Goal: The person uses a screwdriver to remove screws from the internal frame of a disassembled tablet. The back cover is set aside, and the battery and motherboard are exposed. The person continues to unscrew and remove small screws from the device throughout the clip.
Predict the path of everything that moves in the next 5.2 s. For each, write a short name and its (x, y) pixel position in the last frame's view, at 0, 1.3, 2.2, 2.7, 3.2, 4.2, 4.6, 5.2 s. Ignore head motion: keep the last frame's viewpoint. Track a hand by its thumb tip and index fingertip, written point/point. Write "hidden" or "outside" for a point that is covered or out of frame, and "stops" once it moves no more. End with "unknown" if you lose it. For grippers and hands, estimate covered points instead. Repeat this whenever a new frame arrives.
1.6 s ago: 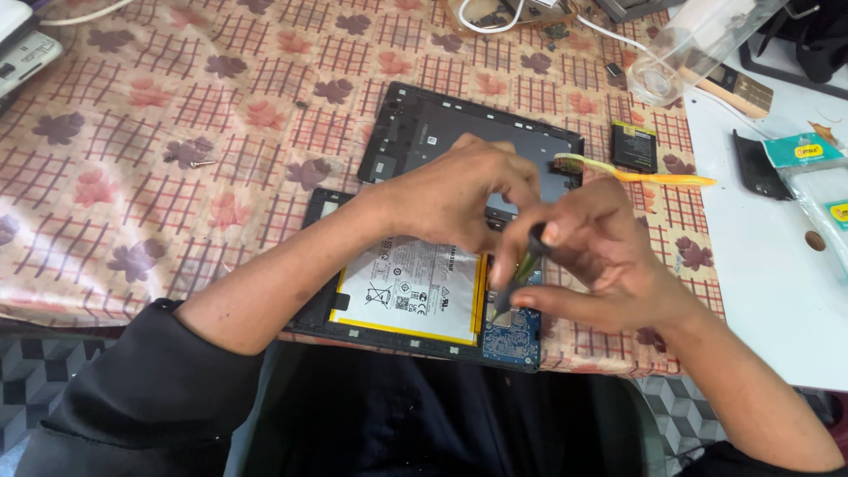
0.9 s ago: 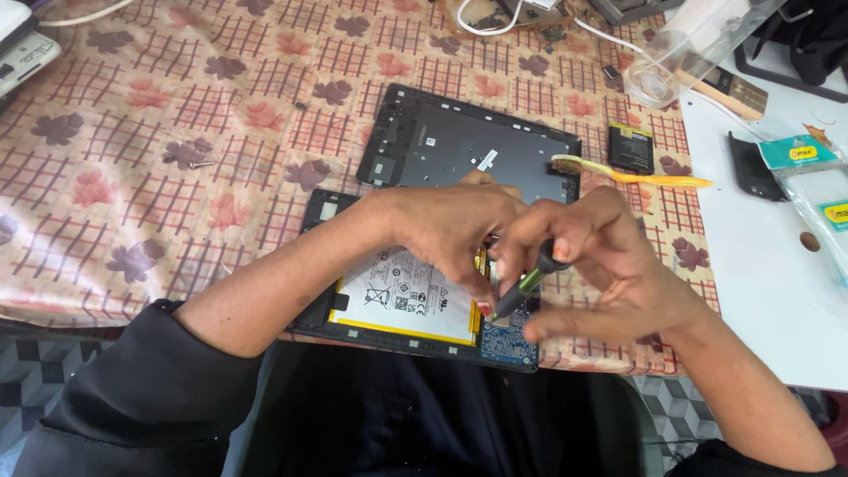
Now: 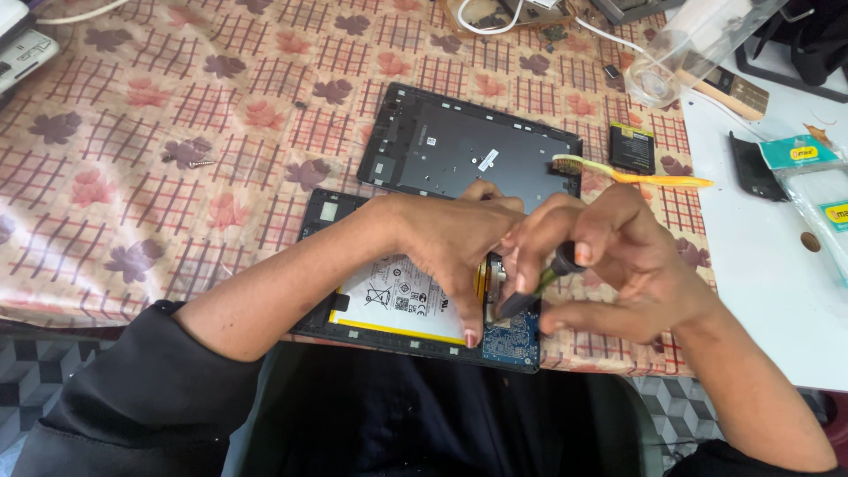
black and green precision screwdriver: (537, 285) (565, 296) (560, 319) (554, 318) (563, 328) (580, 323) (586, 336) (582, 337)
left hand: (460, 352)/(504, 301) (480, 346)/(489, 332) (471, 142)/(474, 138) (455, 130)/(475, 126) (459, 135)/(477, 133) (500, 354)/(536, 331) (503, 363)/(544, 351) (502, 366)/(544, 339)
right hand: (551, 313)/(590, 257) (572, 319)/(594, 255) (568, 349)/(584, 289) (554, 360)/(578, 296) (557, 363)/(589, 301) (598, 351)/(624, 307) (594, 348)/(624, 322) (587, 367)/(607, 331)

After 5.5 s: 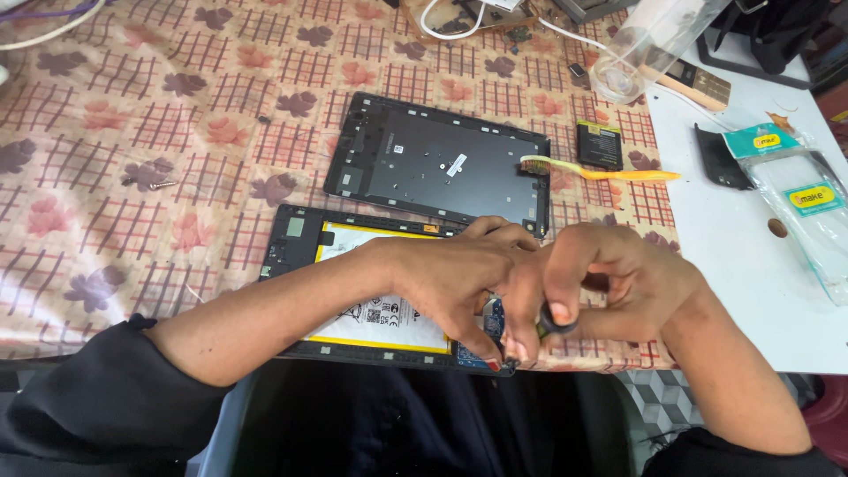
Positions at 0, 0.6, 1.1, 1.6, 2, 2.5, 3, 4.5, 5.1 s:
black and green precision screwdriver: (542, 331) (538, 317) (621, 160) (580, 134) (557, 154) (501, 218) (536, 199) (537, 141) (533, 142)
left hand: (480, 370)/(523, 345) (491, 376)/(529, 342) (487, 343)/(500, 327) (474, 164)/(474, 149) (472, 180)/(473, 161) (468, 195)/(477, 170) (465, 229)/(468, 218) (462, 140)/(460, 121) (468, 154)/(468, 142)
right hand: (557, 351)/(573, 320) (553, 335)/(579, 287) (637, 149)/(695, 69) (598, 109)/(633, 76) (504, 171)/(506, 165) (468, 280)/(475, 258) (488, 241)/(504, 219) (521, 157)/(583, 109) (518, 159)/(584, 114)

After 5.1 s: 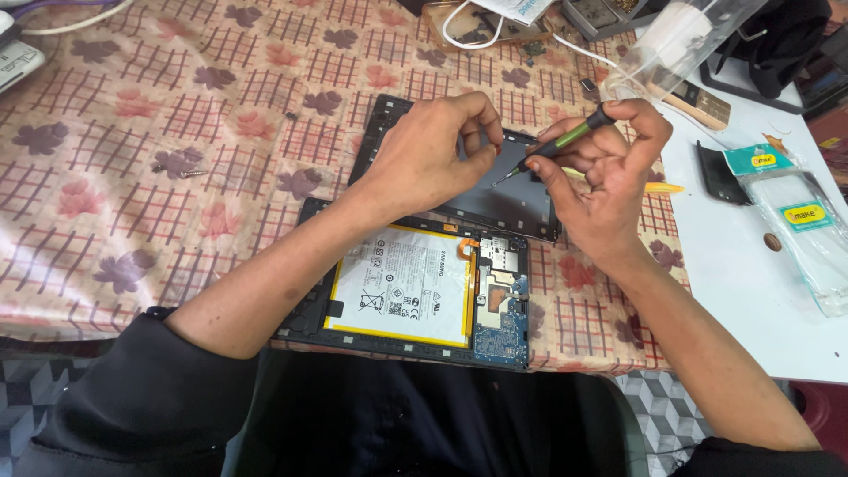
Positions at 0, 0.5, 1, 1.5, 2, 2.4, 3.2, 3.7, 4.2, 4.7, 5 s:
black and green precision screwdriver: (554, 146) (553, 144) (586, 158) (552, 220) (547, 220) stops
left hand: (488, 155)/(489, 143) (487, 166)/(488, 151) (497, 243)/(499, 213) (482, 280)/(504, 246) (480, 280)/(502, 247) (490, 281)/(511, 254) (500, 297)/(519, 289) (487, 286)/(505, 278) (490, 286)/(504, 274) (490, 291)/(510, 274) (493, 291)/(510, 277)
right hand: (537, 162)/(608, 119) (536, 159)/(604, 118) (562, 177)/(633, 116) (538, 244)/(577, 159) (536, 242)/(574, 159) (531, 250)/(562, 167) (538, 251)/(568, 164) stops

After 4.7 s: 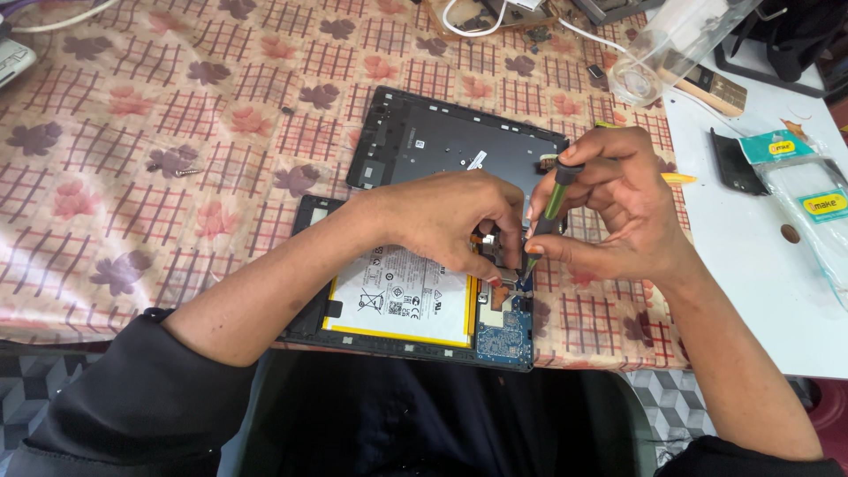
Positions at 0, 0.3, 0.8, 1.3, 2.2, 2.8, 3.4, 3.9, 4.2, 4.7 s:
black and green precision screwdriver: (547, 220) (547, 223) (549, 219) (566, 207) (546, 222) (559, 244) (566, 246) (550, 240) stops
left hand: (491, 288)/(510, 271) (493, 288)/(511, 274) (503, 294)/(525, 290) (499, 288)/(514, 289) (494, 279)/(512, 276) (492, 282)/(512, 269) (479, 280)/(506, 251) (480, 278)/(501, 244) (481, 280)/(512, 243) (499, 233)/(505, 219)
right hand: (537, 245)/(573, 158) (537, 247)/(572, 160) (537, 248)/(573, 158) (549, 238)/(597, 146) (535, 244)/(572, 157) (563, 261)/(594, 200) (563, 276)/(592, 213) (548, 267)/(584, 207) (556, 252)/(599, 188) (558, 255)/(591, 190)

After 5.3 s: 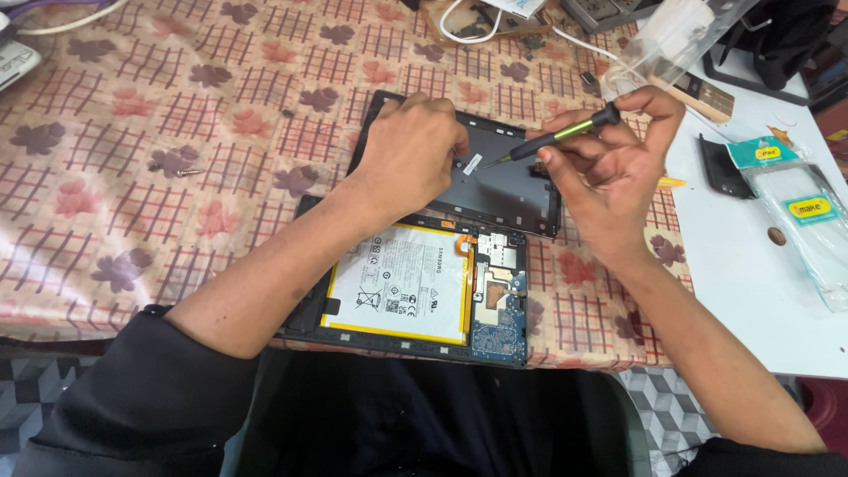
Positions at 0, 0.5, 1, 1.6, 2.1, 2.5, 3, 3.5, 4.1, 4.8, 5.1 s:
black and green precision screwdriver: (553, 138) (547, 137) (576, 149) (545, 224) (544, 226) (544, 227) (544, 232) (542, 229) (544, 232) (569, 280) (559, 282)
left hand: (440, 154)/(454, 156) (452, 149)/(459, 148) (479, 178)/(483, 170) (492, 278)/(509, 263) (489, 279)/(504, 265) stops
right hand: (550, 148)/(614, 116) (544, 151)/(604, 119) (571, 158)/(639, 103) (552, 233)/(577, 154) (548, 238)/(575, 161) (549, 238)/(576, 163) (548, 240)/(574, 165) (546, 238)/(572, 164) (548, 240)/(577, 166) (584, 305)/(597, 268) (572, 296)/(594, 256)

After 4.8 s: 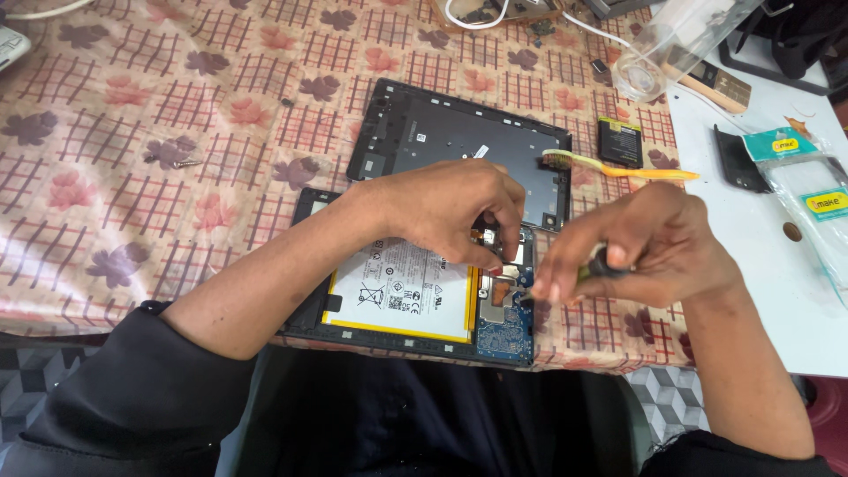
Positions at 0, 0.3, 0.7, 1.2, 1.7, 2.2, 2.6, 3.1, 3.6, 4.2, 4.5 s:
black and green precision screwdriver: (575, 277) (564, 279) (570, 279) (554, 241) (561, 257) (553, 245) (545, 220) (587, 139) (559, 150) stops
left hand: (490, 271)/(503, 261) (490, 272)/(503, 259) (491, 273)/(504, 261) (489, 271)/(506, 254) (495, 181)/(493, 174) (446, 161)/(453, 161) (445, 160)/(454, 157) (484, 198)/(483, 190) (486, 197)/(484, 194) (478, 199)/(490, 197) (477, 198)/(488, 198)
right hand: (589, 302)/(604, 265) (577, 292)/(601, 252) (582, 301)/(606, 260) (530, 267)/(572, 194) (563, 272)/(596, 219) (536, 267)/(583, 190) (537, 246)/(577, 164) (569, 155)/(655, 96) (544, 170)/(616, 114) stops

